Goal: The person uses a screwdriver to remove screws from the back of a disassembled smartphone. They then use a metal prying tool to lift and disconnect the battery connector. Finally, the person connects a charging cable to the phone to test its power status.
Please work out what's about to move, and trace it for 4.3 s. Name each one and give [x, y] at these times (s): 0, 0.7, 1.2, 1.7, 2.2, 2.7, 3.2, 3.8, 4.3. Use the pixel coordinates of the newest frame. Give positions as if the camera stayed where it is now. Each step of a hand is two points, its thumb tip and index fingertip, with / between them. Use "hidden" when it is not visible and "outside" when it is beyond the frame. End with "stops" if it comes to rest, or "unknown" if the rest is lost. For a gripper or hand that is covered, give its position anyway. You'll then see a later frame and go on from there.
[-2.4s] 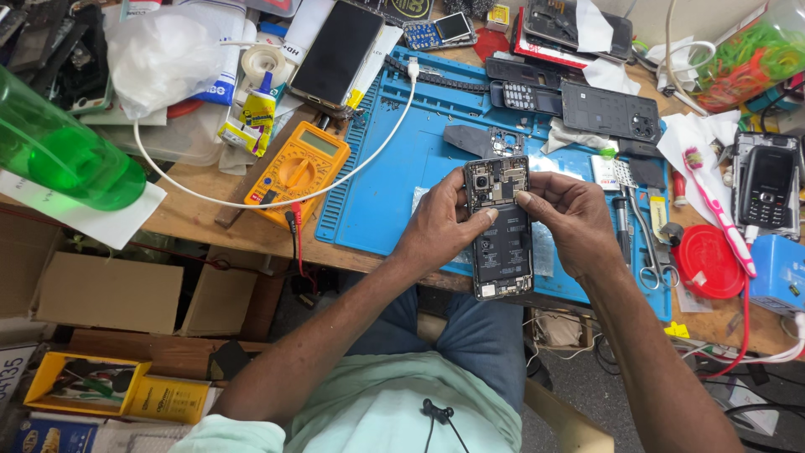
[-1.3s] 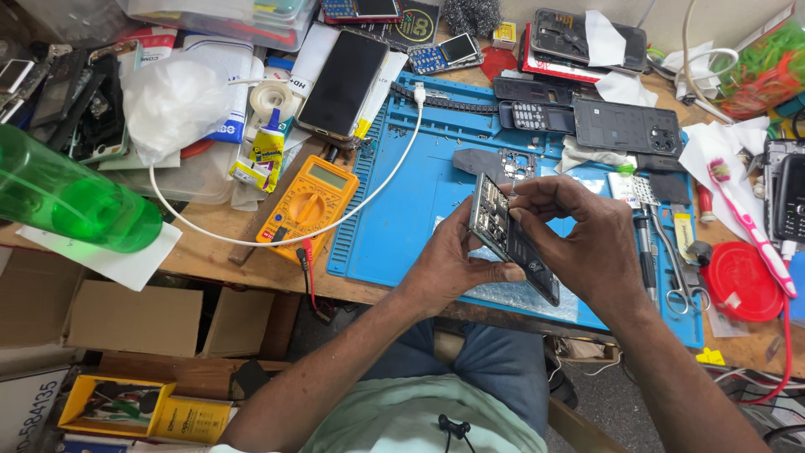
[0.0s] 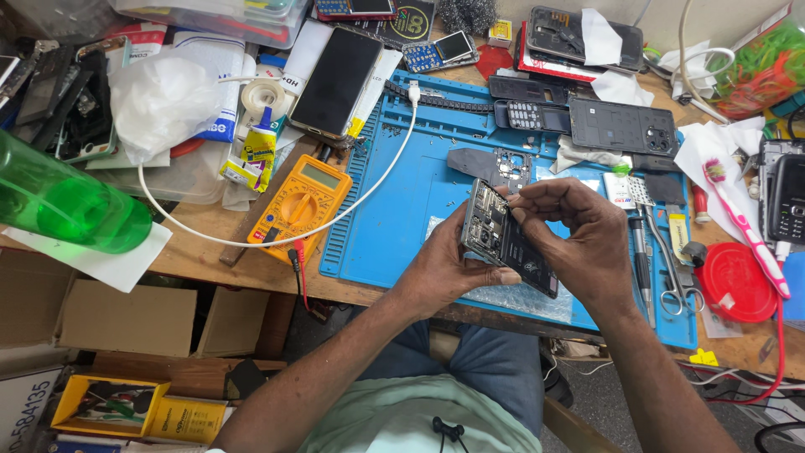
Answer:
opened black smartphone: [506, 239] [513, 242] [493, 234] [487, 231] [485, 231] [484, 233] [490, 235] [493, 239] [548, 220]
left hand: [516, 278]/[505, 194] [504, 260]/[500, 223] [458, 207]/[504, 213] [450, 201]/[502, 216] [452, 203]/[506, 210] [451, 202]/[504, 212] [464, 204]/[512, 222] [462, 202]/[519, 212] [524, 242]/[497, 173]
right hand: [521, 217]/[523, 195] [522, 211]/[521, 189] [519, 222]/[527, 203] [520, 228]/[529, 216] [535, 210]/[550, 190] [517, 215]/[519, 181] [517, 214]/[522, 182] [521, 210]/[525, 172] [551, 277]/[546, 242]

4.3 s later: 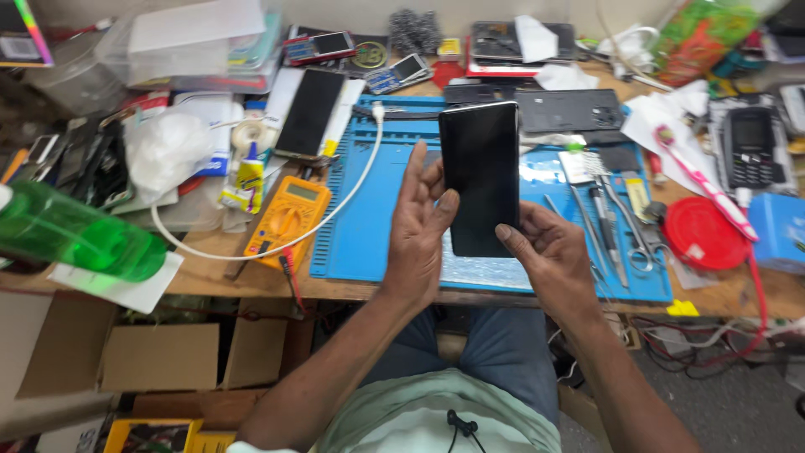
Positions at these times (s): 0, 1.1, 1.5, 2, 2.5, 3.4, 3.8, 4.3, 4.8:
opened black smartphone: [481, 179] [522, 283] [564, 333] [583, 383] outside [547, 340] [543, 380] [490, 327] [498, 333]
white multi-head charging cable: hidden [579, 375] [565, 372] [571, 360] outside outside outside [660, 433] [627, 434]
left hand: [454, 196]/[433, 149] [524, 345]/[530, 297] [563, 388]/[574, 346] [580, 422]/[589, 381] outside [550, 377]/[551, 344] [534, 411]/[540, 363] [490, 342]/[495, 326] [498, 348]/[503, 329]
right hand: [495, 228]/[490, 202] [620, 364]/[628, 347] [581, 430]/[585, 421] [604, 441]/[602, 446] outside/[752, 386] outside outside [632, 409]/[614, 390] [658, 417]/[610, 382]

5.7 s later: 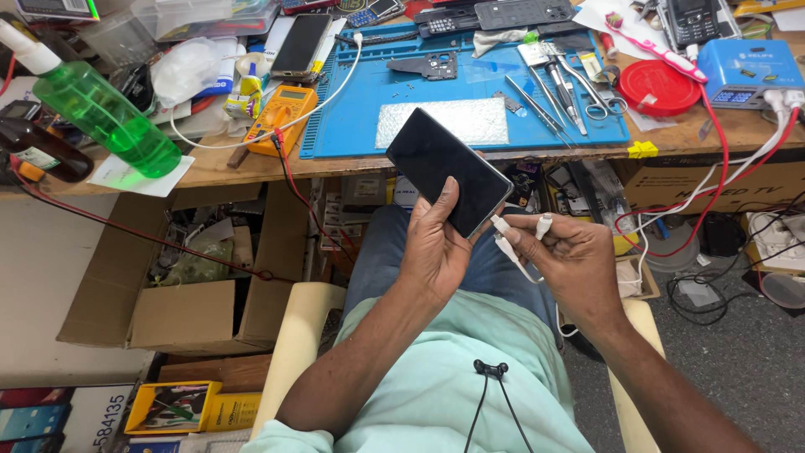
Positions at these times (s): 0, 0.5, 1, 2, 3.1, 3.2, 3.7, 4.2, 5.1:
opened black smartphone: [449, 171] [447, 164] [465, 143] [557, 182] [535, 198] stops
white multi-head charging cable: [522, 255] [526, 257] [546, 263] [542, 282] stops
left hand: [449, 180]/[460, 167] [459, 188]/[455, 166] [467, 174]/[479, 155] [520, 229]/[524, 219] [510, 226]/[514, 213] [509, 224]/[513, 213] [508, 226]/[513, 215] [507, 163]/[507, 141] [510, 139]/[513, 140]
right hand: [510, 234]/[505, 216] [513, 234]/[509, 220] [545, 225]/[551, 204] [562, 227]/[559, 217] [548, 226]/[550, 211] [546, 224]/[548, 209] [544, 228]/[545, 212] stops

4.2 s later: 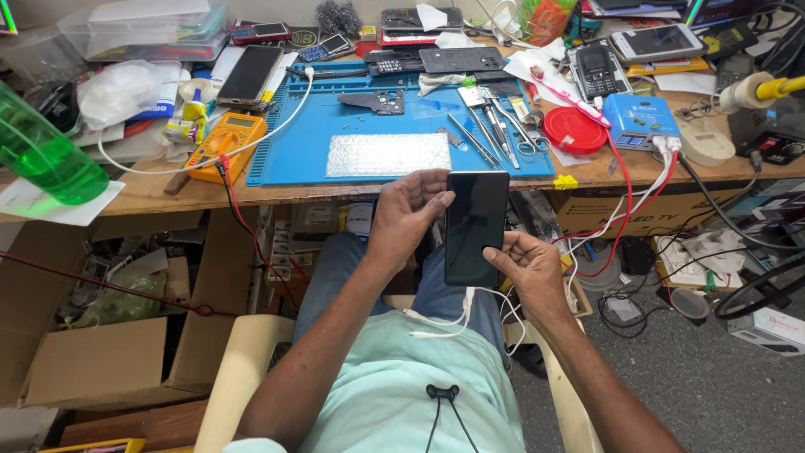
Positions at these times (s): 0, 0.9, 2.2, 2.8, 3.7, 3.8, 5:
opened black smartphone: [475, 229] [476, 229] [467, 229] [478, 267] [477, 275] [478, 274] [494, 236]
left hand: [451, 195]/[450, 175] [452, 174]/[455, 174] [452, 215]/[453, 197] [451, 263]/[456, 251] [461, 289]/[460, 279] [462, 288]/[460, 277] [483, 231]/[474, 215]
right hand: [486, 254]/[485, 242] [484, 256]/[485, 244] [476, 258]/[481, 248] [509, 252]/[513, 250] [498, 272]/[509, 274] [498, 277]/[504, 283] [492, 233]/[512, 198]

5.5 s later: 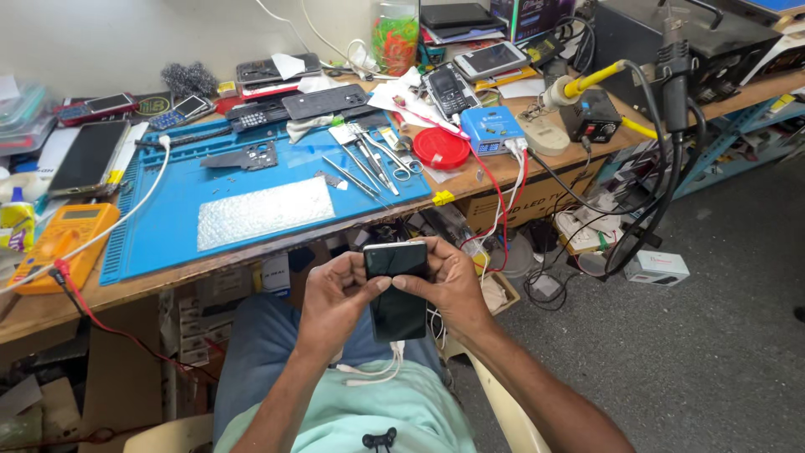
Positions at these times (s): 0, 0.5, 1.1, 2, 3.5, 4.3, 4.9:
opened black smartphone: [398, 291] [400, 289] [371, 236] [369, 241] [372, 241] [369, 245] [382, 238]
left hand: [389, 282]/[384, 270] [389, 280]/[386, 274] [358, 224]/[355, 212] [359, 218]/[360, 204] [364, 223]/[368, 215] [363, 227]/[365, 218] [368, 228]/[369, 208]
right hand: [397, 282]/[403, 249] [400, 280]/[408, 248] [392, 279]/[391, 264] [391, 283]/[391, 266] [392, 280]/[391, 270] [389, 283]/[391, 273] [402, 276]/[398, 265]

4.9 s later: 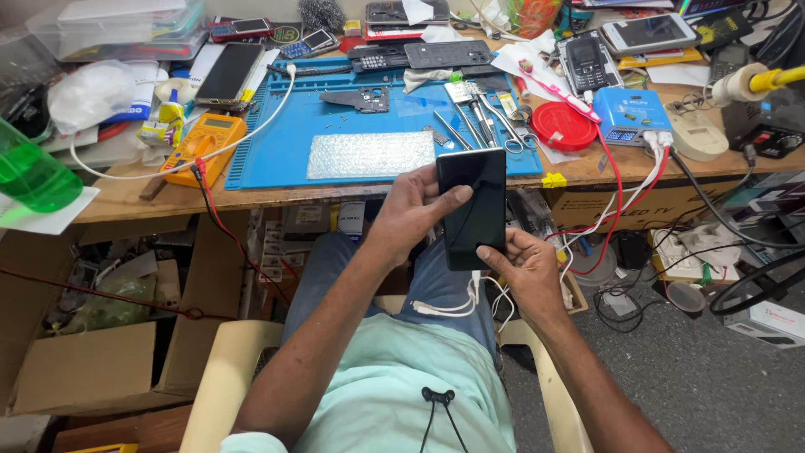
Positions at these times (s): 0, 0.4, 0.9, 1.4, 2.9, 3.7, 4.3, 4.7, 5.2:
opened black smartphone: [473, 209] [452, 212] [459, 208] [436, 219] [457, 370] [442, 379] [448, 215] [454, 213] [467, 208]
left hand: [466, 194]/[470, 175] [444, 196]/[436, 185] [438, 209]/[437, 184] [437, 255]/[433, 248] [430, 288]/[430, 287] [424, 288]/[423, 282] [432, 274]/[418, 277] [432, 268]/[426, 271] [443, 264]/[433, 270]
right hand: [481, 252]/[479, 241] [465, 256]/[473, 237] [467, 254]/[467, 250] [464, 269]/[471, 245] [449, 304]/[450, 284] [448, 310]/[436, 289] [439, 274]/[436, 264] [441, 270]/[441, 266] [447, 266]/[467, 274]

